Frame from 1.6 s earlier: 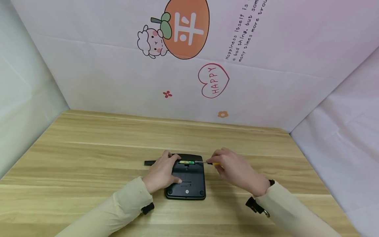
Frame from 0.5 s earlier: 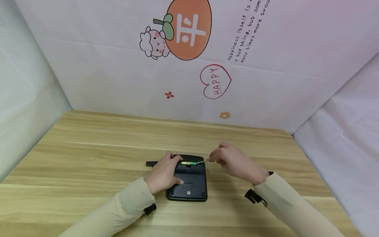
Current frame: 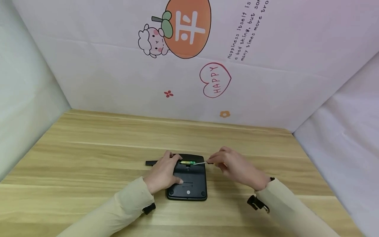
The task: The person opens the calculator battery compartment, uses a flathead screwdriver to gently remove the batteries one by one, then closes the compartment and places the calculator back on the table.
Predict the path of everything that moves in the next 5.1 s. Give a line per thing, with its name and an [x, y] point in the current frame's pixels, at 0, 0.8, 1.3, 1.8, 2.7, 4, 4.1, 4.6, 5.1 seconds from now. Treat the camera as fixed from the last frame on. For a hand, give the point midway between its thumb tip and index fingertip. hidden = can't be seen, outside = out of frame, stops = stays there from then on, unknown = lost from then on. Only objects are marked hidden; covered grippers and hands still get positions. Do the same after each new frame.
yellow-handled screwdriver: [211, 163] [210, 161] [210, 160] [210, 162] [210, 163] [209, 160] [210, 161] [211, 162] [219, 167]

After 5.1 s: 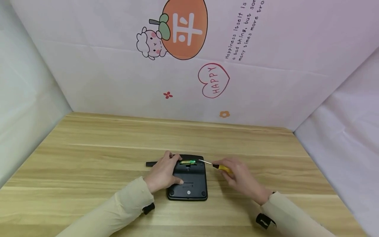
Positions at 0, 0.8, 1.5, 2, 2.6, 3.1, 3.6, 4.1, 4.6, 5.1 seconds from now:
yellow-handled screwdriver: [218, 167] [226, 175] [227, 174] [227, 174] [227, 174] [227, 175] [227, 175] [227, 171] stops
right hand: [221, 168] [225, 173] [228, 171] [227, 171] [227, 171] [227, 171] [228, 170] [223, 165] [213, 166] [208, 169]

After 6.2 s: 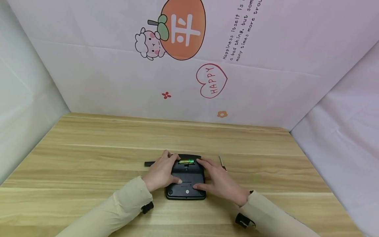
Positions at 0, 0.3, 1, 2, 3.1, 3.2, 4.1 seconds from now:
left hand: [185, 170] [185, 170] [186, 170] [193, 162] [198, 162] stops

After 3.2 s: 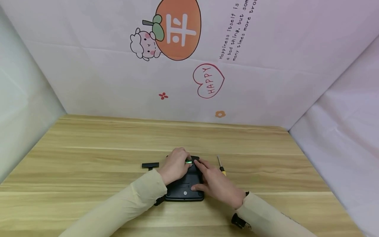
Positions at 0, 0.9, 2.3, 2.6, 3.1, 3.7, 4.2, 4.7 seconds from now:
green and gold battery: [187, 162] [188, 162] [189, 158] [189, 158] [181, 158] [170, 156] [159, 157] hidden
left hand: [195, 163] [195, 162] [195, 158] [194, 159] [186, 160] [175, 159] [164, 160] [157, 160]

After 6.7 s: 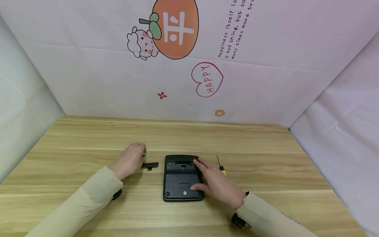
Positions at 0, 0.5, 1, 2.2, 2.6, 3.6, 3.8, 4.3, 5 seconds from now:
black battery cover: [150, 165] [150, 165] [153, 165] [153, 164] [154, 162] [166, 158] [170, 158] [178, 158] [185, 160]
left hand: [149, 157] [152, 156] [157, 165] [156, 167] [157, 165] [170, 160] [173, 161] [180, 161] [188, 163]

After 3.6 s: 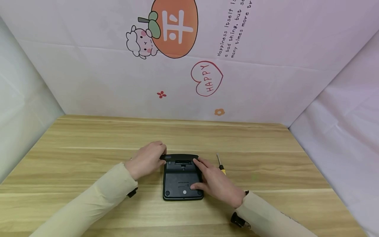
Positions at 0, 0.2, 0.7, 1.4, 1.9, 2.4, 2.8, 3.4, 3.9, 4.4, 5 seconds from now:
black battery cover: [165, 157] [169, 157] [177, 158] [185, 160] [187, 161] stops
left hand: [169, 159] [173, 160] [180, 161] [188, 162] [191, 164] [190, 164] [190, 163] [189, 164] [189, 165] stops

